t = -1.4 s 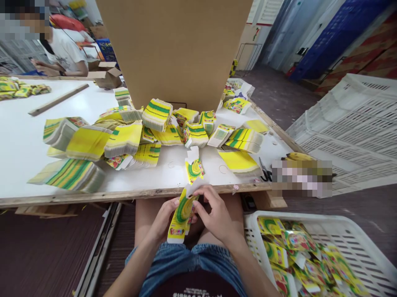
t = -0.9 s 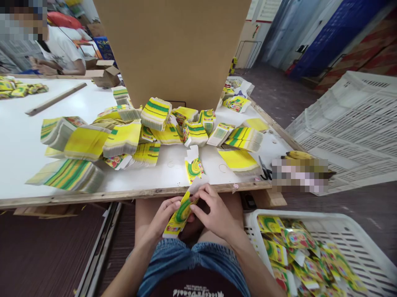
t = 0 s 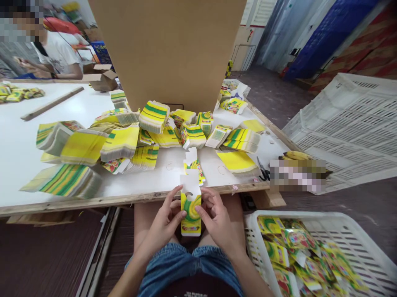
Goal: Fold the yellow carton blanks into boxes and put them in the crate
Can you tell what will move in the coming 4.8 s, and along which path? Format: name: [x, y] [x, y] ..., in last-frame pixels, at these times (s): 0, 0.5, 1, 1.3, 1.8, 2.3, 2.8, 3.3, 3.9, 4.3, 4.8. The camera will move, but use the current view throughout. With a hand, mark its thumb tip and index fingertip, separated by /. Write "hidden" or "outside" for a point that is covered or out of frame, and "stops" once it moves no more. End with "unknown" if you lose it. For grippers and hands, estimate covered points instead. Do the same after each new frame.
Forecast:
yellow carton blank: [191, 209] [195, 226] [194, 223] [200, 223] hidden hidden hidden hidden hidden hidden hidden
yellow carton blank: [194, 165] [194, 165] [194, 165] [194, 165] [194, 165] [190, 171] [179, 206] [177, 227] [186, 215] [189, 215] [187, 219]
left hand: [186, 211]/[181, 189] [192, 223]/[191, 199] [193, 219]/[192, 198] [201, 218]/[198, 201] [201, 206]/[204, 196] [185, 207]/[188, 198] [176, 195]/[184, 188] [180, 203]/[189, 202] [187, 203]/[191, 197] [188, 210]/[183, 187] [191, 214]/[187, 189]
right hand: [198, 206]/[200, 190] [206, 201]/[203, 192] [197, 210]/[195, 199] [204, 205]/[198, 197] [231, 197]/[231, 196] [196, 178]/[201, 173] [194, 198]/[196, 199] [198, 206]/[197, 192] [189, 207]/[189, 202] [199, 205]/[206, 190] [199, 206]/[205, 191]

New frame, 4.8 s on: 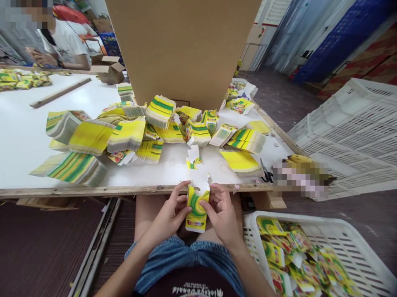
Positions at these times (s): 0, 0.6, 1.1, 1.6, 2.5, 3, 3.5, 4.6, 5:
yellow carton blank: [198, 206] [200, 219] [198, 211] [210, 214] hidden hidden hidden hidden hidden
yellow carton blank: [195, 163] [195, 163] [195, 163] [195, 163] [196, 165] [194, 187] [191, 201] [198, 217] [196, 211]
left hand: [193, 207]/[190, 183] [196, 217]/[192, 188] [196, 210]/[197, 189] [208, 214]/[209, 192] [194, 183]/[197, 178] [184, 178]/[202, 181] [187, 193]/[196, 198] [196, 213]/[196, 198] [195, 208]/[195, 191]
right hand: [201, 201]/[208, 186] [205, 196]/[204, 195] [201, 202]/[200, 190] [214, 199]/[210, 191] [201, 172]/[205, 169] [198, 192]/[200, 195] [205, 193]/[199, 185] [204, 199]/[201, 204] [209, 192]/[202, 188]

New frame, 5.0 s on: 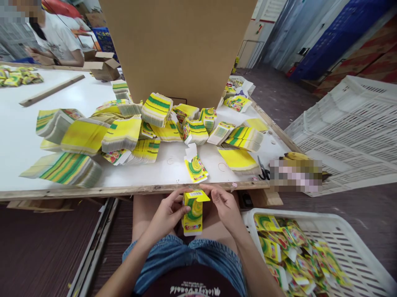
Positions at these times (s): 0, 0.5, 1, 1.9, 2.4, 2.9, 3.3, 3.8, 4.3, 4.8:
yellow carton blank: [193, 212] [196, 214] [264, 230] hidden hidden hidden hidden hidden hidden hidden
yellow carton blank: [196, 167] [196, 167] [196, 167] [191, 171] [185, 195] [183, 206] [183, 209] [189, 212] [188, 205] [192, 207]
left hand: [192, 208]/[193, 191] [196, 208]/[195, 190] [208, 204]/[207, 186] [184, 184]/[183, 177] [188, 192]/[189, 192] [187, 194]/[190, 196] [187, 194]/[188, 198] [184, 190]/[202, 195] [187, 192]/[191, 188] [189, 197]/[180, 180]
right hand: [206, 191]/[200, 187] [198, 200]/[197, 190] [250, 205]/[248, 205] [201, 173]/[201, 174] [195, 192]/[193, 174] [195, 197]/[195, 193] [193, 195]/[192, 195] [200, 187]/[199, 184] [195, 195]/[197, 181] [200, 194]/[204, 182]

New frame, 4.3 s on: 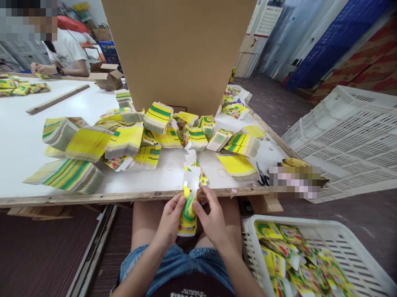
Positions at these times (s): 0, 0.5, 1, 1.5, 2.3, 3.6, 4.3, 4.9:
yellow carton blank: [189, 209] [194, 211] [195, 226] [194, 217] [201, 218] hidden hidden hidden
yellow carton blank: [195, 166] [195, 166] [195, 166] [195, 166] [195, 166] [195, 170] [193, 195] [188, 205]
left hand: [187, 197]/[191, 194] [190, 203]/[180, 186] [193, 213]/[191, 203] [192, 209]/[193, 195] [200, 209]/[200, 194] [195, 188]/[196, 184] [185, 185]/[197, 187] [184, 192]/[192, 197]
right hand: [195, 200]/[197, 187] [200, 199]/[204, 188] [203, 202]/[201, 210] [206, 199]/[199, 199] [206, 198]/[201, 192] [199, 179]/[203, 174] [197, 196]/[198, 199] [200, 199]/[196, 185]

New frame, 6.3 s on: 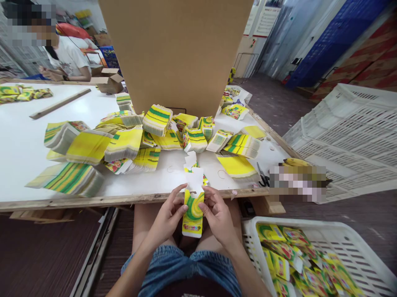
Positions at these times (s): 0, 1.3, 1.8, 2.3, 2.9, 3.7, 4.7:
yellow carton blank: [194, 210] [192, 221] [211, 222] [210, 216] hidden hidden hidden
yellow carton blank: [194, 167] [194, 167] [194, 167] [194, 167] [194, 167] [183, 191] [174, 213]
left hand: [190, 205]/[187, 186] [191, 211]/[192, 196] [209, 216]/[209, 201] [204, 213]/[203, 197] [207, 217]/[210, 209] [175, 193]/[179, 185] [178, 201]/[187, 206]
right hand: [201, 203]/[202, 189] [196, 207]/[193, 198] [215, 204]/[212, 201] [213, 204]/[212, 189] [217, 192]/[217, 189] [196, 187]/[198, 189] [192, 200]/[190, 201]

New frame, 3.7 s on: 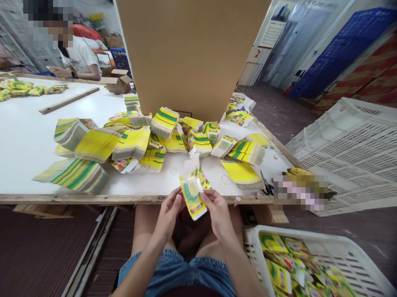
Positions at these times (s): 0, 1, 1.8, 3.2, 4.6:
yellow carton blank: [193, 194] [185, 215] [192, 208] [197, 219] [255, 226]
left hand: [181, 195]/[185, 188] [185, 204]/[193, 209] [190, 206]/[185, 191] [194, 217]/[193, 200] [202, 212]/[202, 194]
right hand: [203, 191]/[203, 193] [199, 203]/[197, 205] [198, 201]/[198, 201] [202, 209]/[200, 200] [257, 209]/[252, 206]

